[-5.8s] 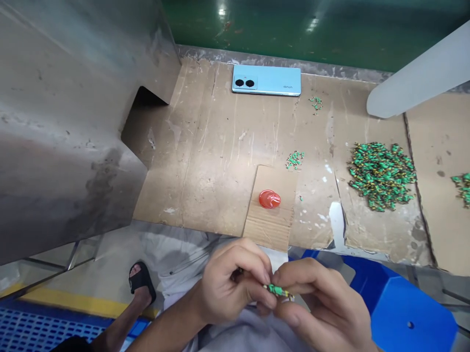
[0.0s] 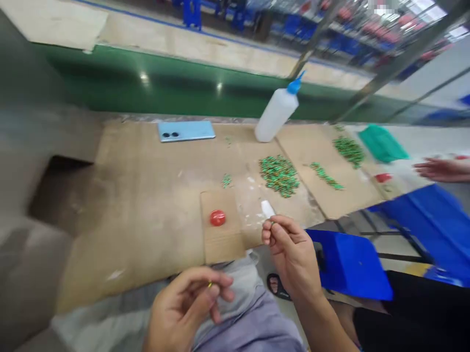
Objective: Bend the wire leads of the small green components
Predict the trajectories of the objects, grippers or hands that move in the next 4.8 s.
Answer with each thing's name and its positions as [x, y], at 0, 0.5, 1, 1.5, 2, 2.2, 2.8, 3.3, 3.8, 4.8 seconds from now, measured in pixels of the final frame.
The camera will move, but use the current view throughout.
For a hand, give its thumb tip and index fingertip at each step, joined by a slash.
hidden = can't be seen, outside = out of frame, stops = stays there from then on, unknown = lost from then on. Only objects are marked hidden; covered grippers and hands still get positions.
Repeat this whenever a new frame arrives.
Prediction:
green and gold component: hidden [212, 274] [210, 277] [213, 269] [192, 260] [193, 263] [205, 252] [198, 257] [199, 255] [209, 261]
tiny green pin piece: hidden [222, 265] [223, 269] [226, 264] [232, 216] [230, 217] [228, 218] [228, 218] [227, 218] [242, 221]
right hand: [276, 224]/[276, 219] [224, 266]/[224, 271] [227, 269]/[225, 276] [233, 260]/[228, 266] [234, 216]/[233, 218] [232, 218]/[230, 220] [231, 218]/[229, 221] [230, 219]/[229, 221] [230, 218]/[230, 220] [245, 220]/[245, 222]

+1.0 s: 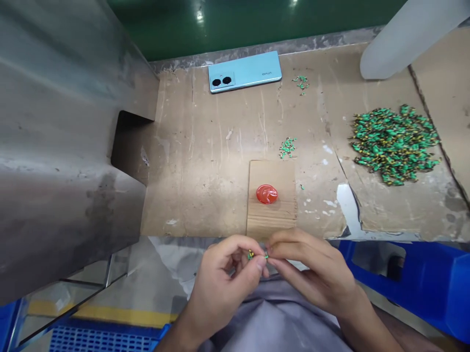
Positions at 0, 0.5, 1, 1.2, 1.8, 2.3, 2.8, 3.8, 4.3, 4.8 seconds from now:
green and gold component: [250, 255] [254, 250] [233, 235] [233, 239] [247, 231] [239, 235] [241, 233] [251, 243] [256, 249] [259, 258]
tiny green pin piece: [267, 255] [271, 251] [287, 195] [283, 196] [280, 196] [280, 197] [280, 196] [299, 203] [298, 244] [264, 259]
left hand: [262, 256]/[264, 261] [265, 250]/[269, 258] [247, 233]/[251, 232] [251, 236]/[249, 240] [255, 243]/[267, 248] [246, 235]/[256, 232] [246, 236]/[247, 225] [256, 238]/[267, 236] [263, 251]/[261, 246] [265, 265]/[262, 253]
right hand: [272, 257]/[268, 264] [280, 249]/[274, 256] [290, 195]/[288, 199] [286, 197]/[283, 200] [284, 197]/[282, 201] [283, 198]/[282, 201] [283, 197]/[283, 201] [303, 203]/[303, 206] [298, 236]/[297, 241] [265, 254]/[265, 262]

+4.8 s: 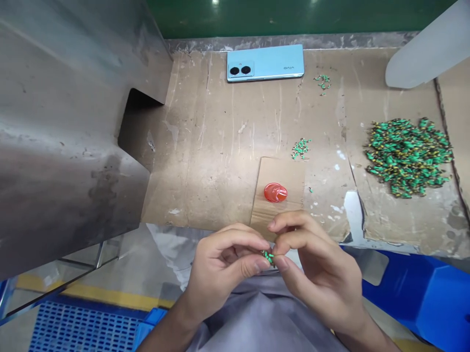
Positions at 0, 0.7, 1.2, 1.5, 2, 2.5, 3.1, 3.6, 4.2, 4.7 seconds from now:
green and gold component: [268, 256] [269, 256] [267, 254] [271, 261] [267, 279] [263, 273] [262, 281] [256, 289] [265, 297] [274, 288]
left hand: [275, 264]/[274, 252] [277, 261]/[277, 250] [276, 261]/[274, 251] [280, 265]/[275, 261] [277, 287]/[264, 281] [261, 289]/[252, 269] [270, 304]/[253, 282] [276, 321]/[248, 291] [284, 320]/[253, 298] [285, 308]/[270, 287]
right hand: [272, 252]/[274, 260] [270, 249]/[272, 257] [269, 249]/[271, 258] [273, 252]/[273, 264] [268, 269]/[268, 285] [262, 293]/[262, 284] [263, 291]/[261, 293] [268, 306]/[256, 317] [271, 301]/[262, 312] [280, 290]/[266, 299]

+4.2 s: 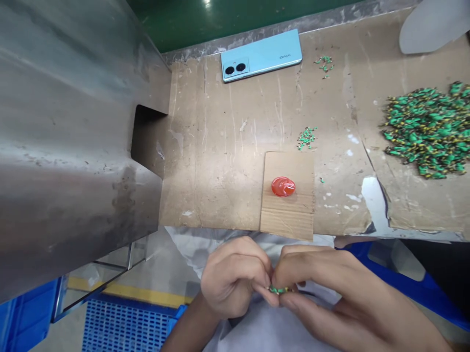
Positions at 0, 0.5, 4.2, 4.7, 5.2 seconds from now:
green and gold component: [278, 290] [285, 281] hidden hidden hidden
left hand: [297, 312]/[266, 292] [298, 300]/[282, 280] unknown
right hand: [284, 295]/[275, 304] [292, 283]/[279, 292] outside outside outside

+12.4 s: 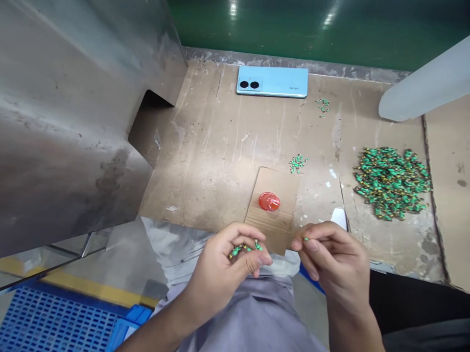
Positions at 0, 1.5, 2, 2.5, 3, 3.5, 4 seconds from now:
tiny green pin piece: [306, 240] [284, 253] [284, 207] [282, 206] [281, 206] [295, 220] [286, 246]
handful of green and gold components: [242, 249] [246, 253] [236, 239] [240, 245] [237, 245] [249, 245] [254, 241]
left hand: [274, 251]/[264, 243] [276, 260]/[271, 255] [260, 242]/[252, 243] [261, 246]/[255, 247] [257, 241]/[255, 230] [266, 246]/[267, 244] [271, 240]/[268, 238]
right hand: [305, 239]/[306, 242] [282, 251]/[283, 254] [286, 208]/[284, 211] [283, 208]/[283, 212] [282, 207]/[281, 212] [302, 222]/[299, 221] [293, 244]/[292, 249]

